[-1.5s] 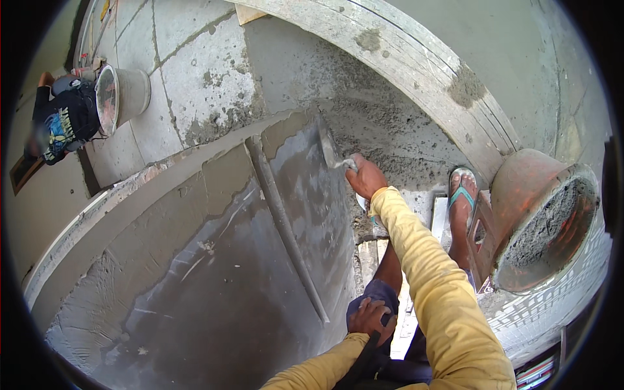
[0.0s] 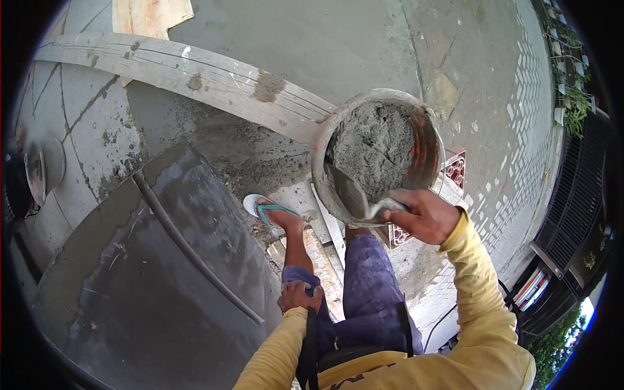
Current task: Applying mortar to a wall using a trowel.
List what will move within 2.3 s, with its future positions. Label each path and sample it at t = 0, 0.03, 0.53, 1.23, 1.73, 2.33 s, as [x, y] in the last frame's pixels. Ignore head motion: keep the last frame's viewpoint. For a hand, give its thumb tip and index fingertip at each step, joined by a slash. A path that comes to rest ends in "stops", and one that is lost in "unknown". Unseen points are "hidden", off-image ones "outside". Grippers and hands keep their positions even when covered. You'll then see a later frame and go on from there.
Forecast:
metal mortar trowel: [360, 202] [363, 203] [243, 216] [197, 161] [194, 181] [190, 168]
left hand: [316, 290]/[306, 288] [316, 290]/[306, 288] [316, 293]/[304, 289] [312, 302]/[303, 296] stops
right hand: [390, 218]/[388, 214] [393, 221]/[388, 217] [258, 230]/[260, 219] [214, 168]/[216, 161] [212, 180]/[211, 171] [208, 176]/[211, 171]

